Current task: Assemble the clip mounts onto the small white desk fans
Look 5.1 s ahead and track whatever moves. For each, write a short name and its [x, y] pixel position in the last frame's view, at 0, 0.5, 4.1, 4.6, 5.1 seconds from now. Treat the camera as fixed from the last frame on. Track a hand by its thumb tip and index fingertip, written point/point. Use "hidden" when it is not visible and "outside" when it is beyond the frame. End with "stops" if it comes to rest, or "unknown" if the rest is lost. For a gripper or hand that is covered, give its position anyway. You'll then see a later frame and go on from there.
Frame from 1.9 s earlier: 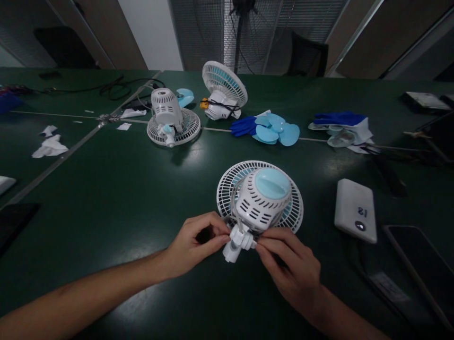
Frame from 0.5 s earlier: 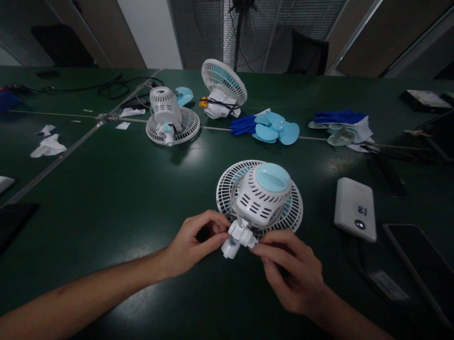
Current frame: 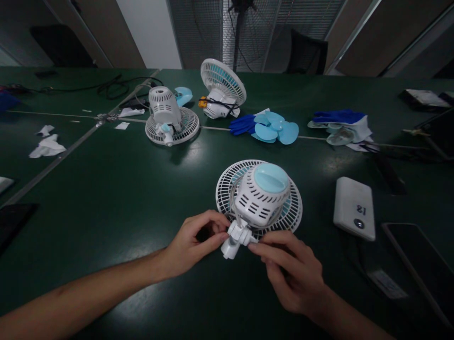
black smartphone with timer: [12, 225] [12, 225] hidden hidden outside

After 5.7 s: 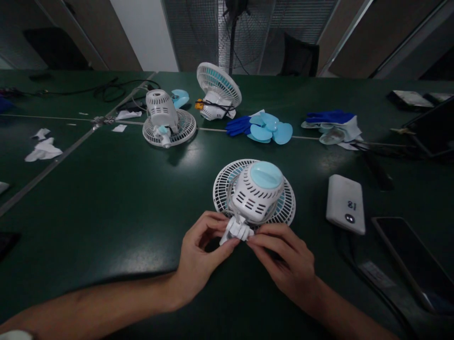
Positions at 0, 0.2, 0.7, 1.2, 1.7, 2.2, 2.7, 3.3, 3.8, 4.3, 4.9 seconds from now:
white desk fan with blue motor cap: [255, 195] [256, 195] [255, 194] [256, 192] [256, 193] [256, 193] [255, 194] [215, 204] [133, 193] [29, 179] [29, 179]
white plastic clip mount: [165, 141] [165, 141] [165, 141] [165, 141] [165, 141] [165, 141] [165, 141] [165, 141] [165, 141] [165, 141] [169, 155]
left hand: [236, 240]/[230, 232] [239, 242]/[233, 236] [238, 242]/[232, 233] [237, 240]/[232, 231] [236, 239]/[231, 231] [237, 239]/[232, 231] [237, 246]/[245, 222] [177, 239]/[191, 227] unknown
right hand: [256, 242]/[251, 240] [257, 236]/[254, 237] [258, 235]/[254, 234] [264, 249]/[250, 247] [265, 242]/[252, 239] [264, 241]/[253, 239] [262, 241]/[252, 239] [265, 257]/[250, 255] [261, 256]/[247, 254] stops

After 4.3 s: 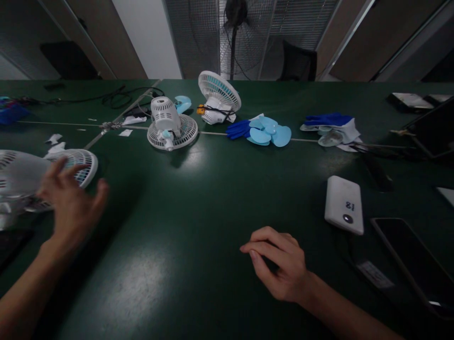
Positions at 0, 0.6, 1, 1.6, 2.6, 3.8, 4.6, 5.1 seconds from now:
white desk fan without motor cap: [169, 122] [174, 120] [184, 138] [245, 193] [163, 120] [178, 131] [268, 202] [268, 202]
white plastic clip mount: [169, 144] [172, 157] [174, 165] hidden hidden [173, 162] [224, 229] [216, 217]
light blue thumb screw: [165, 134] [168, 135] [174, 157] [219, 221] [146, 132] [192, 171] stops
left hand: [109, 181]/[90, 163] [175, 132]/[165, 120] [181, 164]/[175, 140] [221, 224]/[230, 202] [154, 134]/[144, 127] [170, 148]/[167, 150] [234, 236]/[232, 211] [218, 222]/[221, 215]
right hand: [256, 252]/[244, 252] [255, 252]/[243, 253] [253, 251]/[242, 252] [242, 247]/[231, 228] [249, 245]/[234, 238] [249, 245]/[234, 240] [243, 253]/[239, 248] [241, 252]/[238, 241]

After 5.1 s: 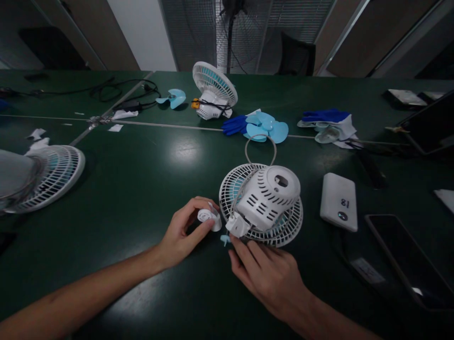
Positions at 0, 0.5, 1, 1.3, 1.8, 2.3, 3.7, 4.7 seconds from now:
white plastic clip mount: [209, 219] [209, 216] [212, 211] [216, 225] [221, 251] [223, 253] [227, 238] [229, 235]
light blue thumb screw: [225, 240] hidden hidden hidden [262, 249] [261, 247] [251, 246] [255, 235]
left hand: [213, 223]/[216, 215] [210, 216]/[209, 228] [214, 225]/[219, 216] [223, 256]/[216, 233] [228, 291]/[222, 261] [230, 292]/[222, 261] [231, 271]/[228, 247] [227, 260]/[230, 240]
right hand: [236, 252]/[233, 241] [223, 265]/[210, 236] [227, 265]/[210, 252] [241, 298]/[235, 285] [266, 248]/[266, 258] [268, 248]/[267, 252] [259, 247]/[255, 257] [262, 242]/[257, 245]

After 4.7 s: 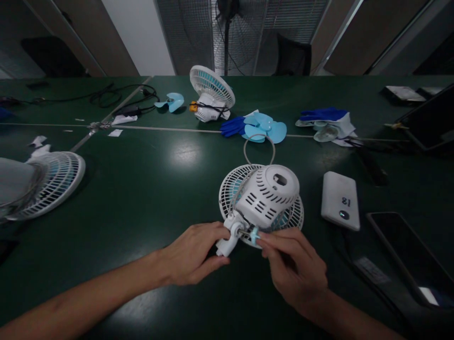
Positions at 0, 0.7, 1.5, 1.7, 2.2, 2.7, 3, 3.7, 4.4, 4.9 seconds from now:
white plastic clip mount: [229, 237] [227, 239] [231, 246] stops
left hand: [227, 263]/[230, 243] [224, 265]/[232, 231] [228, 262]/[241, 233] stops
right hand: [262, 243]/[257, 247] [263, 240]/[254, 242] [250, 246]/[244, 235] [249, 245]/[249, 236] [253, 251]/[246, 252] [260, 249]/[245, 241] [263, 245]/[248, 234] [259, 255]/[247, 252] [264, 252]/[250, 250] [267, 245]/[252, 244]

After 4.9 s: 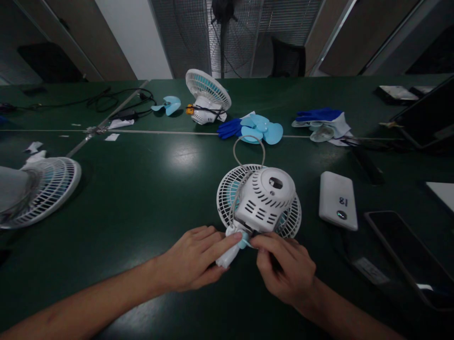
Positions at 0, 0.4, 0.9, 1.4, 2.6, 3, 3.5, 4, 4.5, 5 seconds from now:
right hand: [264, 247]/[250, 247] [266, 249]/[248, 242] [265, 255]/[247, 248] [265, 256]/[246, 252] [266, 247]/[248, 242] [264, 255]/[244, 247] [261, 254]/[243, 251] [259, 247]/[248, 244] [255, 247]/[250, 248] [254, 249]/[249, 253]

